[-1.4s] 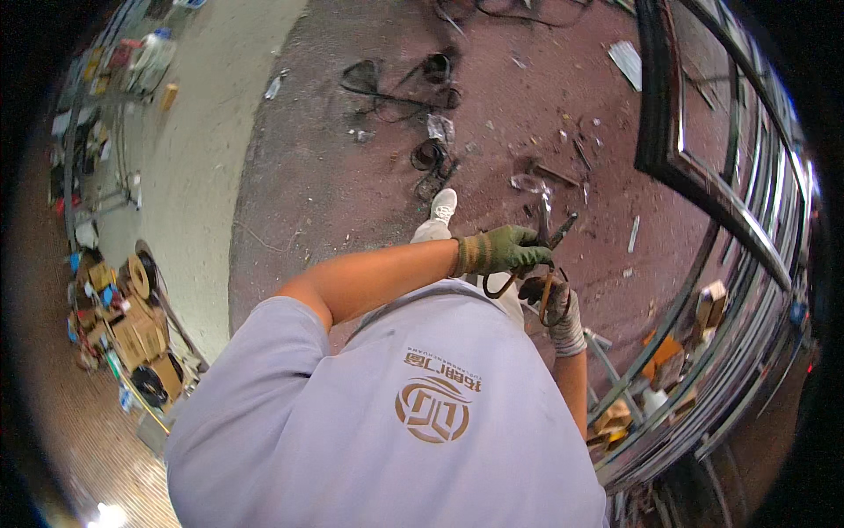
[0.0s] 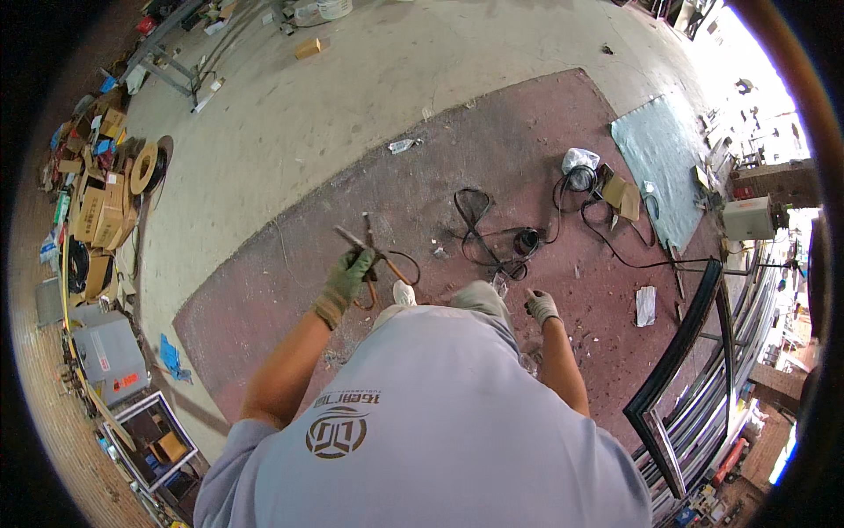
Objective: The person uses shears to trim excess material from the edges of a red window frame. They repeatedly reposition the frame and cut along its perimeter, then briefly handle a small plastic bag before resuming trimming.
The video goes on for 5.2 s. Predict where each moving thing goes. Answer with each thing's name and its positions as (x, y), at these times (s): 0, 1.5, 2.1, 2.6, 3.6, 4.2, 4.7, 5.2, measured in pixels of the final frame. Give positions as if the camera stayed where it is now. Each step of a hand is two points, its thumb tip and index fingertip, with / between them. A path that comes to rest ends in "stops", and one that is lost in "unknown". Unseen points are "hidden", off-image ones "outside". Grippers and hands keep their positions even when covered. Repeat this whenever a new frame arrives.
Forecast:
large metal shears: (372, 255) (312, 171) (352, 149) (382, 53) (394, 26) (393, 25) (408, 8) (407, 5)
small printed plastic bag: (402, 145) (399, 146) (402, 120) (387, 21) outside outside outside outside
left hand: (371, 251)/(376, 258) (305, 167)/(311, 173) (349, 145)/(353, 150) (384, 49)/(387, 60) (397, 24)/(398, 34) (399, 21)/(403, 30) (412, 7)/(415, 16) (408, 5)/(413, 9)
right hand: (524, 288)/(525, 295) (410, 156)/(415, 144) (409, 129)/(411, 135) (404, 34)/(392, 41) outside (405, 1)/(401, 5) outside outside

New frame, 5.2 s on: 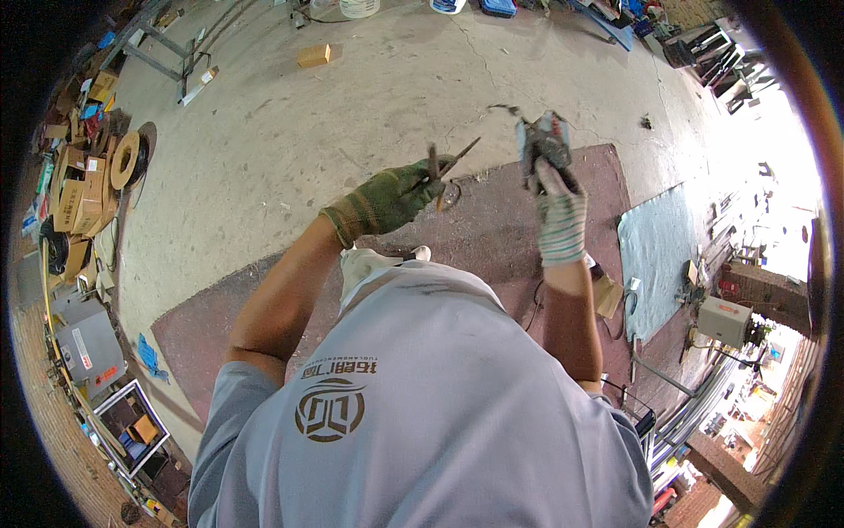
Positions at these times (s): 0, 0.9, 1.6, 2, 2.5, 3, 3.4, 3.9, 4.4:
large metal shears: (438, 176) (431, 128) (440, 156) (443, 167) (397, 139) (418, 158) (400, 141) (353, 124) (499, 163)
small printed plastic bag: (543, 143) (494, 146) (513, 142) (513, 147) (606, 154) (488, 144) (520, 130) hidden hidden
left hand: (439, 190)/(445, 177) (434, 154)/(431, 101) (462, 170)/(448, 134) (464, 174)/(452, 171) (417, 143)/(407, 151) (435, 165)/(425, 172) (413, 146)/(402, 151) (366, 115)/(370, 123) (517, 160)/(514, 174)
right hand: (540, 164)/(537, 155) (478, 181)/(470, 179) (501, 154)/(495, 160) (501, 160)/(496, 163) (594, 154)/(587, 154) (473, 162)/(465, 161) (514, 137)/(516, 132) (442, 167)/(446, 157) (482, 193)/(497, 181)

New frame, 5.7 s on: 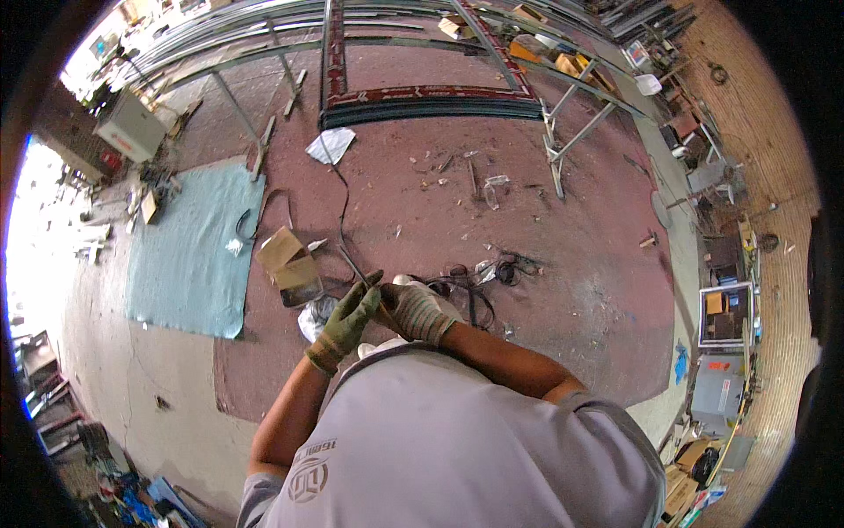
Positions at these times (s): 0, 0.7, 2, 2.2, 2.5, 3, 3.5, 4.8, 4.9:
large metal shears: (371, 288) (458, 137) (557, 213) (565, 214) (566, 212) (574, 213) (580, 236) (578, 220) (578, 220)
red and black window frame: (430, 100) (430, 100) (456, 127) (456, 125) (445, 125) (440, 124) (440, 127) stops
left hand: (372, 298)/(378, 276) (427, 130)/(423, 126) (490, 118)/(486, 98) (486, 115)/(480, 95) (483, 115)/(473, 96) (476, 115)/(468, 95) (467, 116)/(459, 98) (449, 114)/(441, 93) (448, 114)/(439, 94)
right hand: (380, 310)/(373, 304) (448, 143)/(448, 144) (552, 210)/(553, 216) (558, 216)/(561, 222) (559, 214)/(564, 218) (568, 215)/(573, 219) (571, 245)/(576, 249) (566, 227)/(573, 230) (566, 227)/(573, 231)

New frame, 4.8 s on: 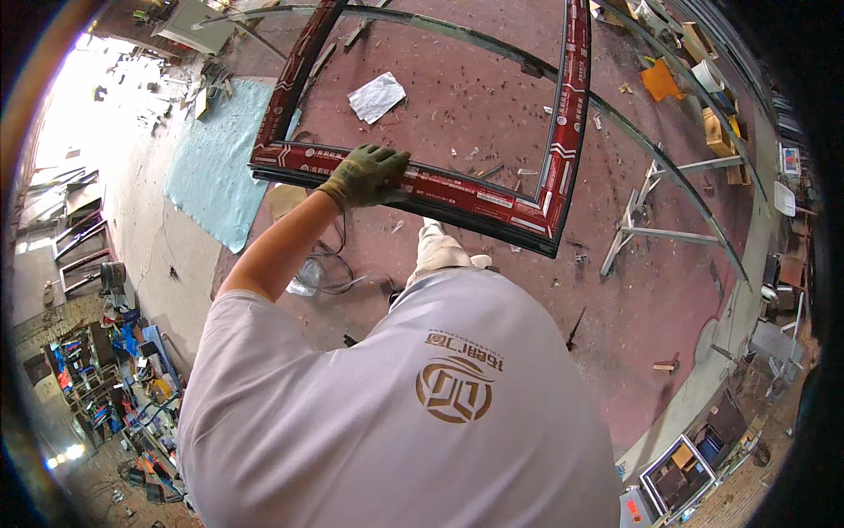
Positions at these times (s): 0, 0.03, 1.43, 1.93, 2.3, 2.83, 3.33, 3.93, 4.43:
large metal shears: (572, 337) (572, 337) (564, 339) (565, 335) (562, 329) (558, 327) (558, 331) (556, 342) (551, 328)
red and black window frame: (406, 185) (406, 185) (409, 185) (406, 183) (407, 183) (416, 184) (423, 187) (435, 188) (448, 194)
left hand: (404, 195)/(410, 154) (402, 194)/(408, 154) (369, 185)/(365, 148) (361, 184)/(355, 149) (372, 186)/(368, 149) (395, 192)/(397, 156) (383, 190)/(385, 151) (383, 186)/(388, 150) (496, 223)/(506, 183)

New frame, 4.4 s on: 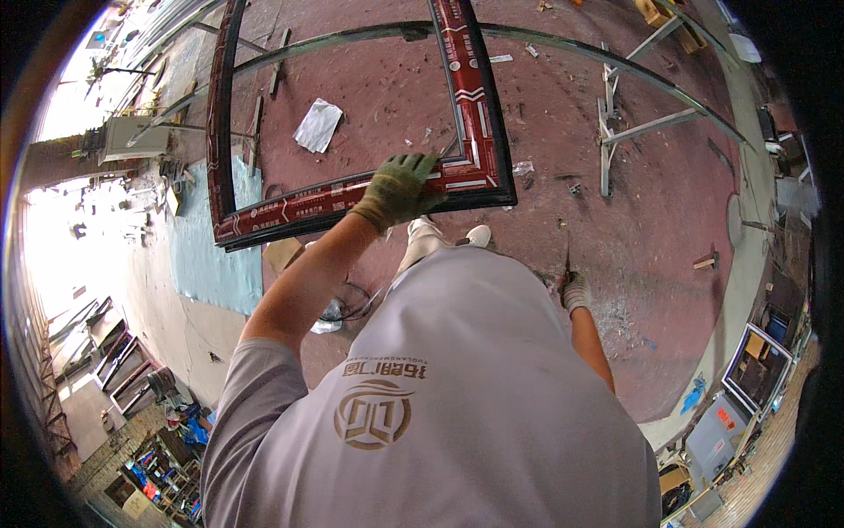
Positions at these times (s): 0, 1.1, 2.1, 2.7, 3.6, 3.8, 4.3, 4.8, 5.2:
large metal shears: (567, 272) (538, 277) (336, 273) (295, 275) (288, 270) (285, 270) (276, 268) (288, 270) (249, 262)
red and black window frame: (369, 195) (337, 200) (326, 199) (334, 201) stops
left hand: (442, 197)/(434, 155) (284, 227)/(270, 199) (238, 255)/(240, 247) (242, 243)/(248, 239) (241, 242)/(249, 239) (241, 242)/(249, 240) (242, 243)/(248, 238) (238, 243)/(246, 238) (221, 251)/(229, 249)
right hand: (558, 276)/(565, 279) (522, 273)/(533, 275) (326, 284)/(340, 279) (287, 292)/(296, 283) (280, 284)/(288, 281) (280, 286)/(286, 281) (272, 283)/(279, 278) (281, 286)/(287, 280) (239, 273)/(255, 268)

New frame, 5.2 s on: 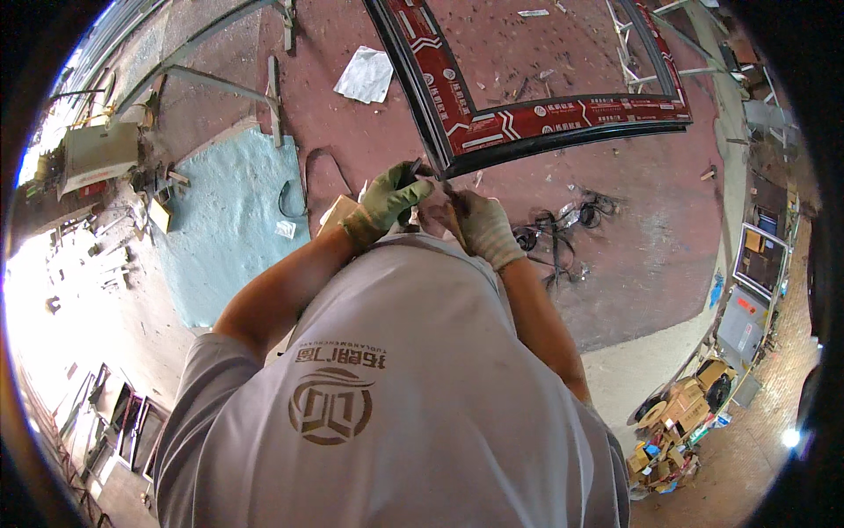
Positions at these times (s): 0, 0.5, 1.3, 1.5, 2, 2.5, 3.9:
large metal shears: (450, 201) (374, 193) (427, 271) (422, 274) (438, 278) (437, 275) (435, 272)
red and black window frame: (574, 119) (574, 119) (560, 112) (558, 108) stops
left hand: (426, 182)/(428, 181) (366, 176)/(376, 183) (407, 254)/(415, 258) (399, 264)/(406, 264) (410, 266)/(415, 269) (412, 264)/(417, 267) (411, 258)/(418, 261)
right hand: (439, 218)/(451, 210) (466, 171)/(480, 124) (455, 157)/(449, 96) (452, 152)/(446, 95) (460, 142)/(452, 90) (457, 145)/(457, 84) (455, 149)/(458, 85)

